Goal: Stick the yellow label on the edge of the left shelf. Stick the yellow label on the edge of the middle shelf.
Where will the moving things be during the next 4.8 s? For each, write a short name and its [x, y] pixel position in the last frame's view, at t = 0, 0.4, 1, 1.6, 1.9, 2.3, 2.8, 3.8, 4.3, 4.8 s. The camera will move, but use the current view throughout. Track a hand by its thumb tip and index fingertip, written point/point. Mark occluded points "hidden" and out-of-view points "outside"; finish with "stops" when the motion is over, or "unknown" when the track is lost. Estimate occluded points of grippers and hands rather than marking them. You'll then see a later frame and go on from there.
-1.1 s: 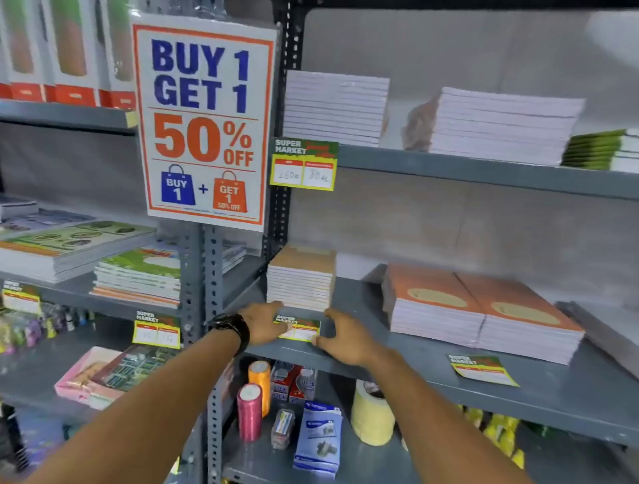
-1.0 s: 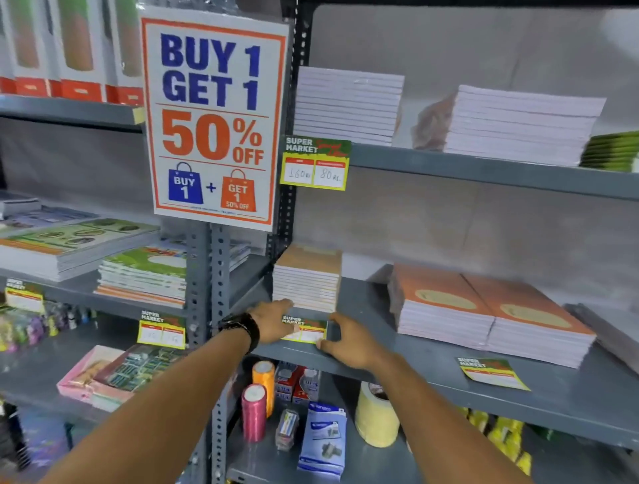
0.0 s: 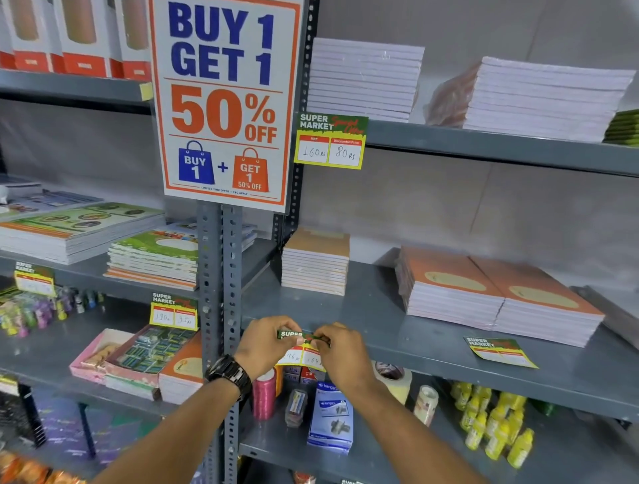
yellow and green price label: [501, 351] [501, 351] [501, 351] [501, 351] [501, 351] [501, 351] [507, 352] [532, 402] [529, 396] [522, 396]
left hand: [303, 341]/[299, 338] [302, 336]/[299, 333] [291, 328]/[283, 328] [288, 332]/[290, 320] [317, 322]/[325, 309] [451, 330]/[451, 317] [499, 354]/[484, 326] [522, 390]/[524, 385] [526, 385]/[522, 379] [517, 384]/[513, 379]
right hand: [317, 339]/[312, 337] [316, 333]/[314, 334] [302, 333]/[314, 325] [312, 332]/[316, 329] [401, 328]/[393, 323] [516, 338]/[509, 329] [521, 356]/[510, 335] [543, 397]/[534, 393] [542, 393]/[539, 391] [540, 392]/[547, 386]

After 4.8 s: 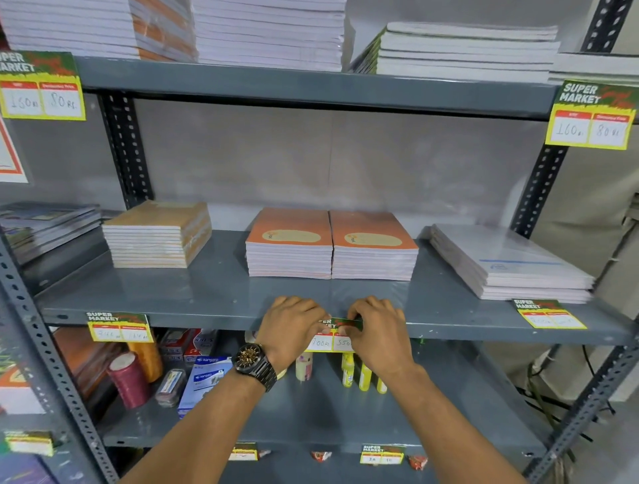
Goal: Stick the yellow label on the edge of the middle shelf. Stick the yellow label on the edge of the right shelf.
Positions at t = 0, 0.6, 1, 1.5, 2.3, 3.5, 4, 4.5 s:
yellow and green price label: [548, 314] [548, 314] [548, 314] [548, 314] [558, 314] [581, 346] [581, 345] [568, 346]
left hand: [324, 325]/[323, 321] [312, 328]/[321, 308] [311, 330]/[320, 310] [327, 325]/[327, 310] [526, 308]/[507, 308] [563, 336]/[555, 329] [565, 333]/[554, 328] [555, 337]/[540, 321]
right hand: [345, 329]/[350, 322] [342, 332]/[349, 315] [347, 332]/[350, 318] [376, 341]/[377, 316] [571, 316]/[570, 305] [580, 340]/[584, 336] [577, 336]/[581, 330] [560, 338]/[580, 327]

